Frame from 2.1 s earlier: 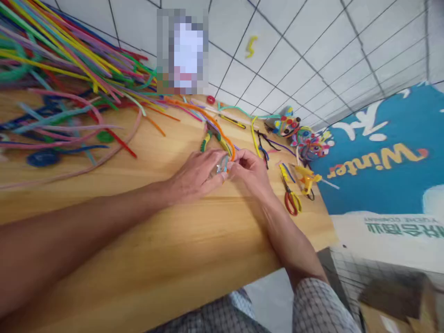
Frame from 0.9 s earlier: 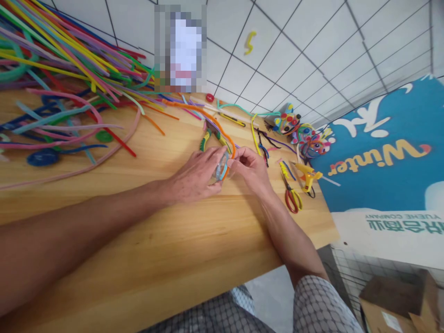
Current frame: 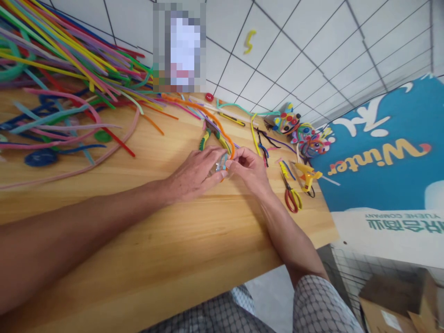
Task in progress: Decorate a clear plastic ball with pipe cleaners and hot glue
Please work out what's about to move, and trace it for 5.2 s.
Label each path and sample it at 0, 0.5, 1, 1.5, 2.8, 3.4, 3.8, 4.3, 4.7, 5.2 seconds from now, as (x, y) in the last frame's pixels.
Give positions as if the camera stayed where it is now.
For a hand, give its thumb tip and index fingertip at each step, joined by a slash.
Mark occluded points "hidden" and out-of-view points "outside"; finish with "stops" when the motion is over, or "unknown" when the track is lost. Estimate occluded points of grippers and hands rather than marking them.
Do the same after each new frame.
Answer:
long orange pipe cleaner: (213, 117) (214, 117) (229, 122) (237, 110) (280, 143) (267, 132) (263, 128) (263, 129) stops
right hand: (220, 161)/(231, 161) (220, 159)/(230, 162) (224, 161)/(234, 162) (232, 155)/(236, 160) (234, 159)/(240, 158) (228, 156)/(235, 157) stops

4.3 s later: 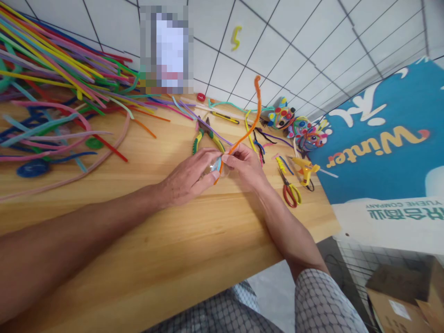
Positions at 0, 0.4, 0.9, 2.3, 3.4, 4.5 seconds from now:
long orange pipe cleaner: (253, 126) (253, 127) (255, 128) (245, 120) (234, 127) (242, 137)
left hand: (215, 174)/(227, 159) (213, 179)/(224, 158) (215, 179)/(223, 155) (213, 173)/(220, 155) stops

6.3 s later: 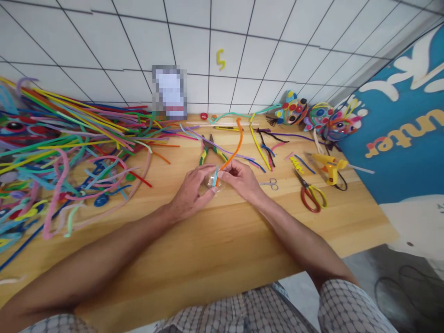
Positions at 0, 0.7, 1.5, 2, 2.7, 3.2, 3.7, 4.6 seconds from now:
long orange pipe cleaner: (239, 147) (240, 158) (226, 138) (229, 140) (238, 136) stops
yellow hot glue gun: (330, 165) (330, 165) (329, 164) (320, 149) (250, 165) (249, 168) (252, 169) (249, 170)
right hand: (213, 172)/(222, 174) (227, 165)/(231, 168) (325, 168)/(333, 171) (310, 157)/(310, 156) (242, 173)/(253, 177) (244, 176)/(248, 179) (249, 176)/(251, 178) (249, 176)/(252, 180)

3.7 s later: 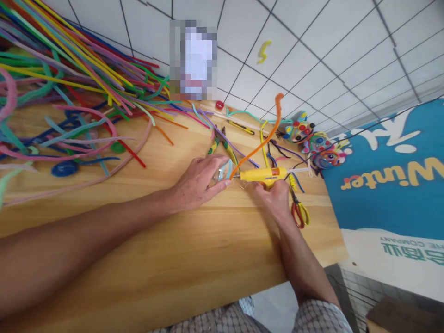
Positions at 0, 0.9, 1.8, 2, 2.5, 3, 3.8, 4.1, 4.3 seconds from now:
long orange pipe cleaner: (266, 141) (266, 142) (268, 142) (268, 142) (267, 142) (258, 141) stops
yellow hot glue gun: (266, 176) (268, 177) (270, 177) (270, 178) (271, 176) (292, 168) (315, 181) (319, 184) (319, 184)
right hand: (255, 181)/(255, 184) (256, 182)/(256, 186) (257, 182)/(258, 186) (258, 183)/(257, 185) (259, 182)/(261, 190) (274, 171)/(275, 173) (311, 186)/(314, 189) (304, 188)/(308, 186) (249, 181)/(249, 168)

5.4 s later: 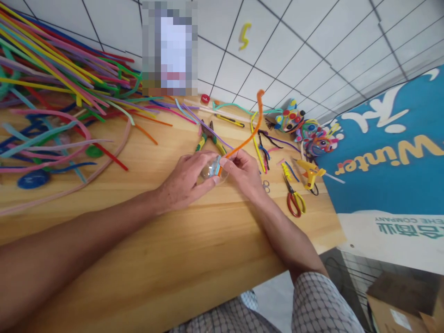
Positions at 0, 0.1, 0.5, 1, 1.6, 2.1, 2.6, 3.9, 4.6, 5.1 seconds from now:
long orange pipe cleaner: (253, 136) (252, 136) (253, 132) (251, 132) (248, 132) (248, 135) (245, 134) (239, 140) stops

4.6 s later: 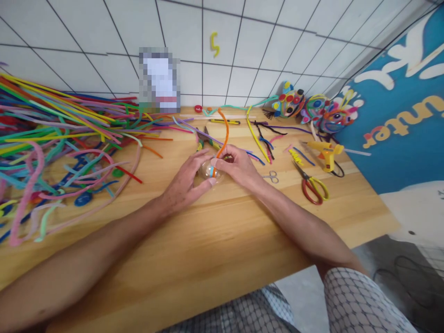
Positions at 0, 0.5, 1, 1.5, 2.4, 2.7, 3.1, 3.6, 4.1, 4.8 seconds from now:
long orange pipe cleaner: (228, 136) (226, 137) (226, 136) (228, 137) (224, 139) stops

